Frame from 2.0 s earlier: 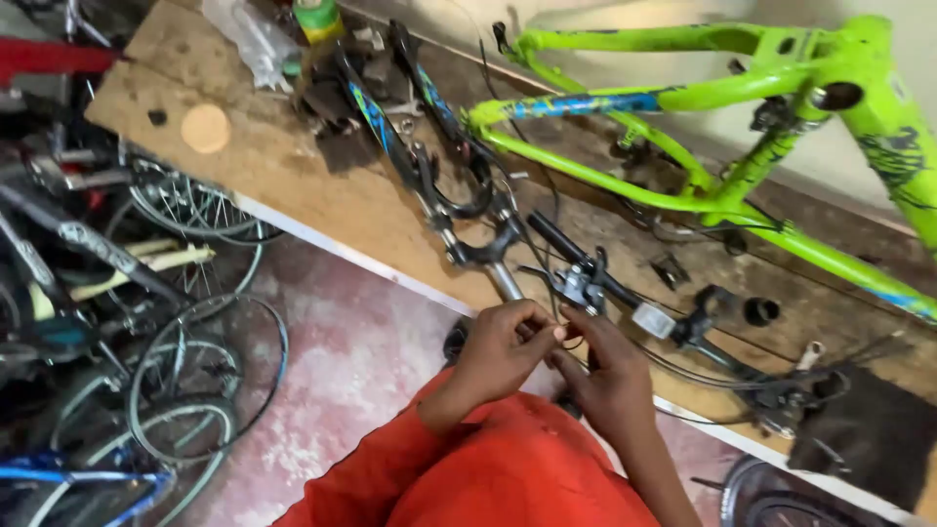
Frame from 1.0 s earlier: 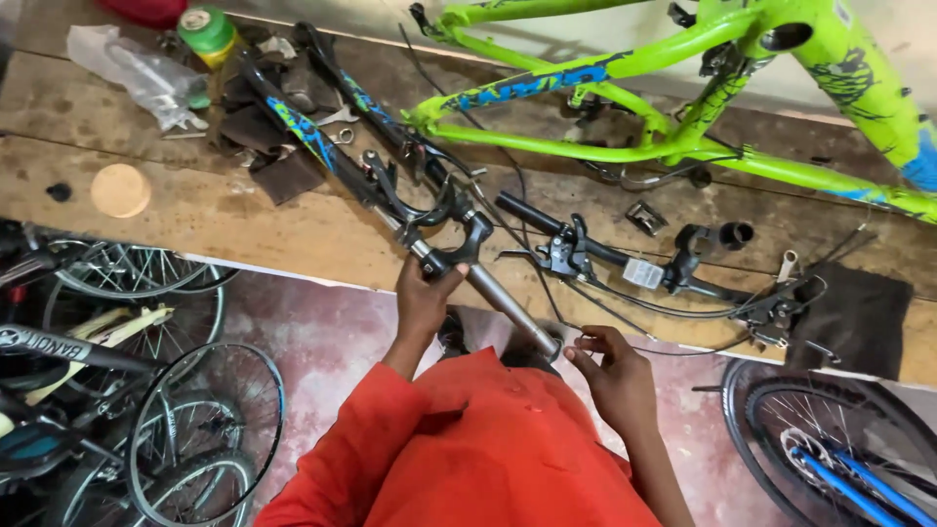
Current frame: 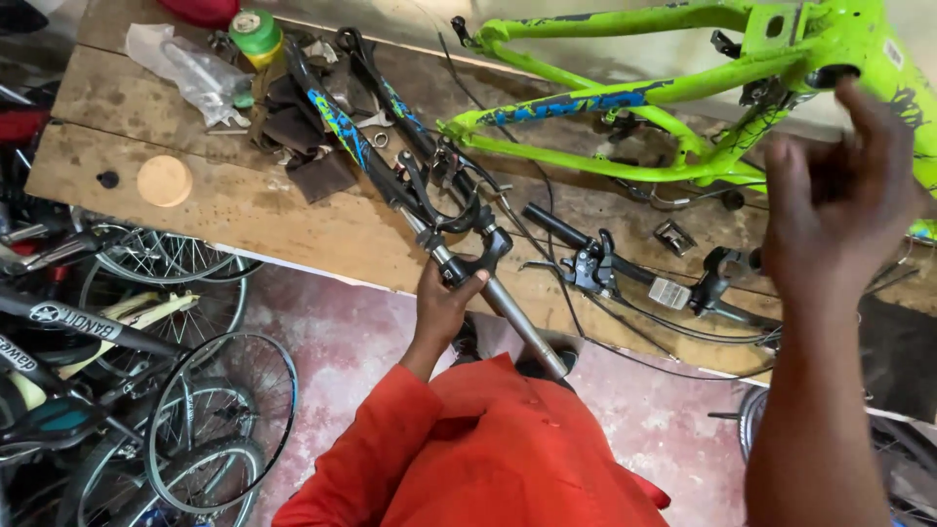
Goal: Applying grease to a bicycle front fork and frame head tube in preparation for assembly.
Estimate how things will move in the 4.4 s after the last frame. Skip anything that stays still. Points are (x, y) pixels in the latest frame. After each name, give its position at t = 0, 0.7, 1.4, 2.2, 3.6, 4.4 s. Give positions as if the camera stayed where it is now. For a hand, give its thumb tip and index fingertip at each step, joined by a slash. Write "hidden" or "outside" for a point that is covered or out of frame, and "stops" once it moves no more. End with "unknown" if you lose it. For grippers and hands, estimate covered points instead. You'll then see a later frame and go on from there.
black suspension fork with silver steerer tube: (454, 237) (467, 228) (496, 221) (573, 152) (533, 170) (498, 166)
small dark headset bearing ring: hidden hidden hidden hidden (740, 404) (553, 246)
left hand: (484, 273)/(471, 257) (504, 266)/(487, 247) (531, 244)/(516, 237) (592, 175)/(574, 163) (551, 181)/(542, 175) (558, 176)/(532, 184)
right hand: (781, 129)/(842, 87) (765, 29)/outside (778, 15)/outside (768, 417)/(852, 376) (670, 409)/(760, 377) (536, 275)/(587, 238)

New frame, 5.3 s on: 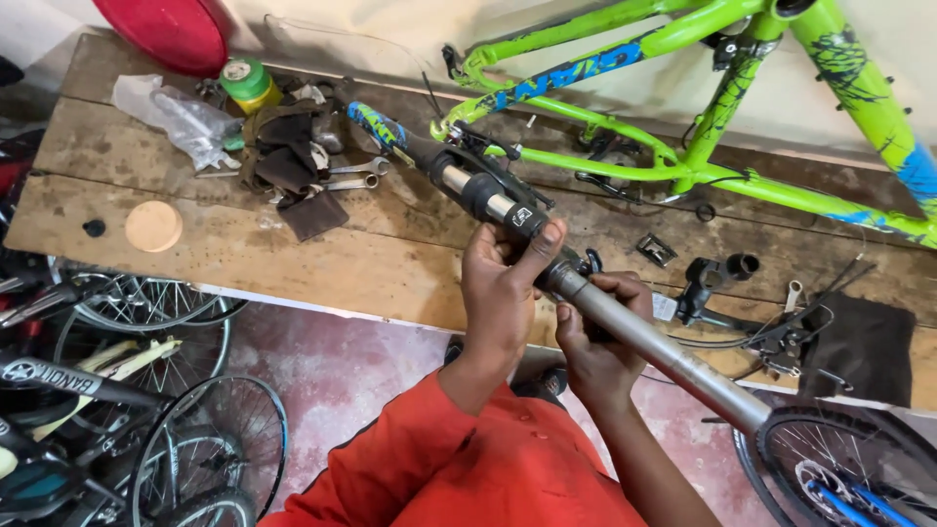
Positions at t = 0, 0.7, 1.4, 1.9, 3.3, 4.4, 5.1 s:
black suspension fork with silver steerer tube: (512, 214) (534, 234) (560, 271) (559, 258) (563, 254) (557, 246) (559, 234)
small dark headset bearing ring: (565, 281) (813, 452) (705, 454) (722, 417) (758, 440) hidden hidden
left hand: (569, 215)/(540, 223) (577, 250)/(551, 239) (593, 294)/(565, 288) (598, 280)/(563, 284) (596, 288)/(565, 275) (578, 274)/(557, 270) (579, 262)/(560, 258)
right hand: (568, 301)/(606, 279) (799, 449)/(841, 457) (721, 427)/(723, 448) (737, 409)/(734, 397) (766, 435)/(759, 425) (717, 377)/(716, 376) (710, 374)/(712, 371)

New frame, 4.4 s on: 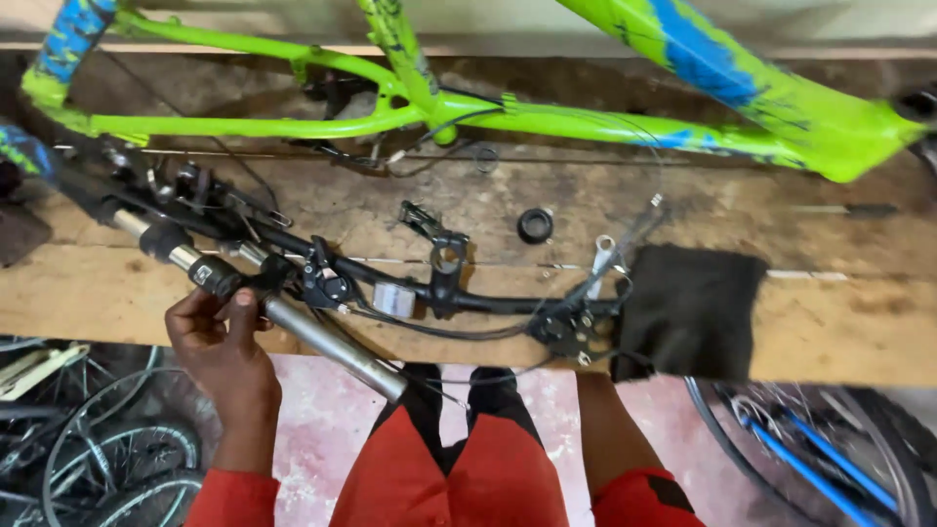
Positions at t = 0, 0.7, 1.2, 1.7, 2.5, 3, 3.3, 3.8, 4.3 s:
black suspension fork with silver steerer tube: (198, 263) (199, 247) (201, 242) (192, 240) (164, 246) (156, 229) (162, 231) (159, 243) (149, 252)
black cloth rag: (691, 312) (691, 312) (691, 312) (691, 312) (734, 347) (297, 278) (299, 331) (391, 364) (397, 419)
left hand: (247, 292)/(210, 293) (247, 276)/(214, 276) (251, 278)/(217, 277) (246, 278)/(218, 275) (225, 275)/(247, 263) (215, 258)/(245, 255) (220, 258)/(254, 254) (197, 260)/(236, 239) (186, 265)/(215, 229)
right hand: (586, 342)/(589, 340) (589, 336)/(595, 330) (612, 358)/(622, 350) (705, 354)/(735, 350) (721, 353)/(718, 298) (275, 328)/(299, 309) (267, 310)/(293, 315) (375, 395)/(387, 407) (409, 423)/(422, 469)

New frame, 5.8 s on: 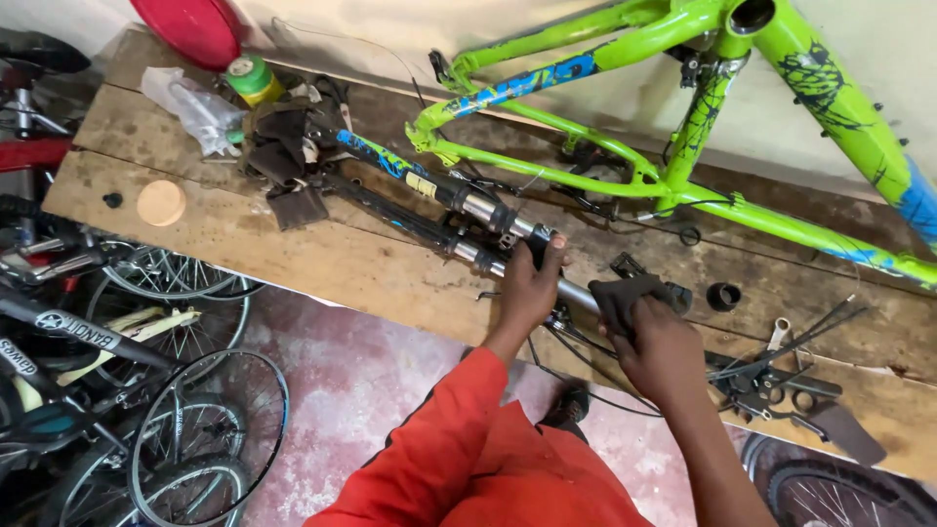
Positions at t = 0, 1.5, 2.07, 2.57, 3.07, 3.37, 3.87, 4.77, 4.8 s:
black cloth rag: (627, 300) (653, 310) (755, 320) (735, 340) (810, 333) (835, 365) outside outside outside
green and blue bicycle frame: (698, 124) (698, 124) (698, 124) (698, 124) (698, 124) (698, 124) (698, 124) (719, 159) (720, 158)
left hand: (562, 240)/(557, 258) (572, 227)/(563, 246) (567, 267)/(544, 250) (811, 401)/(883, 421) (853, 348)/(806, 314) (909, 333)/(870, 325) outside outside outside
right hand: (614, 344)/(635, 326) (621, 348)/(655, 342) (797, 344)/(767, 350) (805, 369)/(791, 388) (761, 448)/(776, 360) outside/(881, 436) outside outside outside

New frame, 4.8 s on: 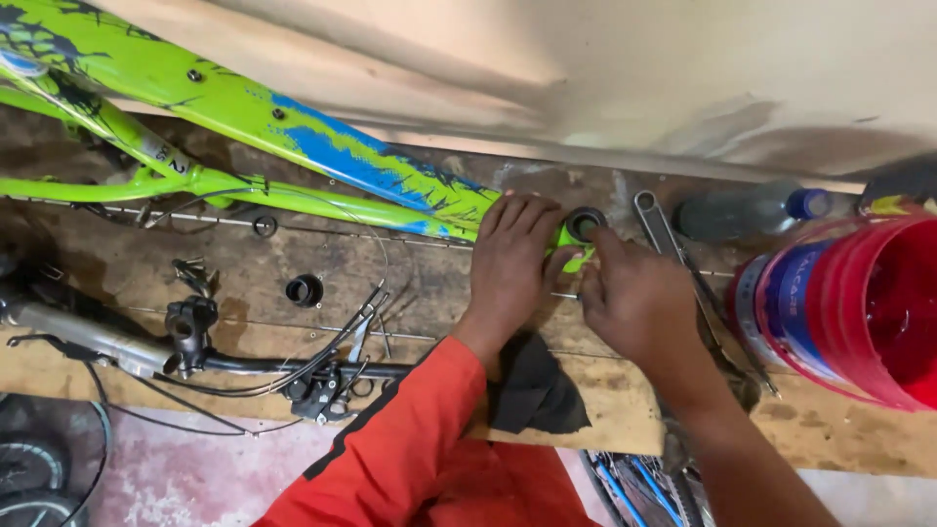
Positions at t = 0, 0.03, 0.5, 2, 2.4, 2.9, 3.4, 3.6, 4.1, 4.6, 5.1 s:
green and blue bicycle frame: (256, 132) (257, 131) (254, 132) (318, 210) (332, 233) (339, 245) (341, 241) (341, 241) (340, 248) (328, 249) (320, 242)
thin screwdriver with black handle: hidden hidden hidden hidden (660, 275) (671, 210) (654, 188) (651, 188) (608, 233) (602, 248) (598, 237)
left hand: (584, 246)/(566, 212) (583, 247)/(566, 213) (580, 253)/(568, 214) (579, 245)/(570, 226) (566, 237)/(577, 245) (562, 233)/(574, 244) (565, 240)/(557, 238) (565, 241)/(559, 239) (573, 242)/(566, 240) stops
right hand: (590, 271)/(588, 239) (588, 270)/(586, 238) (568, 274)/(573, 233) (621, 301)/(627, 297) (655, 286)/(652, 249) (645, 210)/(632, 239) (653, 194)/(639, 175) (652, 191)/(643, 173) (665, 182)/(659, 166) (661, 191)/(655, 176) (652, 177)/(646, 170)

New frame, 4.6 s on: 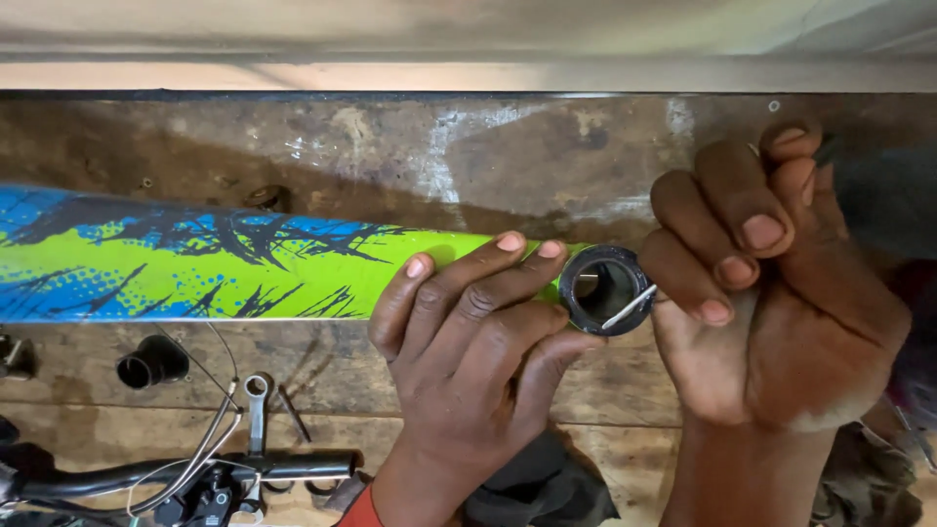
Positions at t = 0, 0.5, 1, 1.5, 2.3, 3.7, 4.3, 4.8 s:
green and blue bicycle frame: (220, 263) (206, 256) (187, 258) (185, 258) (190, 256) (187, 256) (189, 258) (197, 260)
thin screwdriver with black handle: (644, 297) (637, 298) (629, 296) (627, 288) (619, 286) (689, 314) (768, 383) (824, 431)
left hand: (586, 333)/(565, 323) (585, 331)/(567, 317) (588, 330)/(565, 324) (583, 331)/(563, 326) (582, 326)/(565, 325) (582, 331)/(578, 304) (576, 335)/(558, 325) (587, 329)/(559, 321)
right hand: (809, 183)/(798, 144) (803, 164)/(789, 147) (804, 167)/(792, 157) (783, 165)/(774, 144) (761, 180)/(782, 161) (852, 348)/(914, 344) outside/(882, 459) (782, 405)/(793, 431)

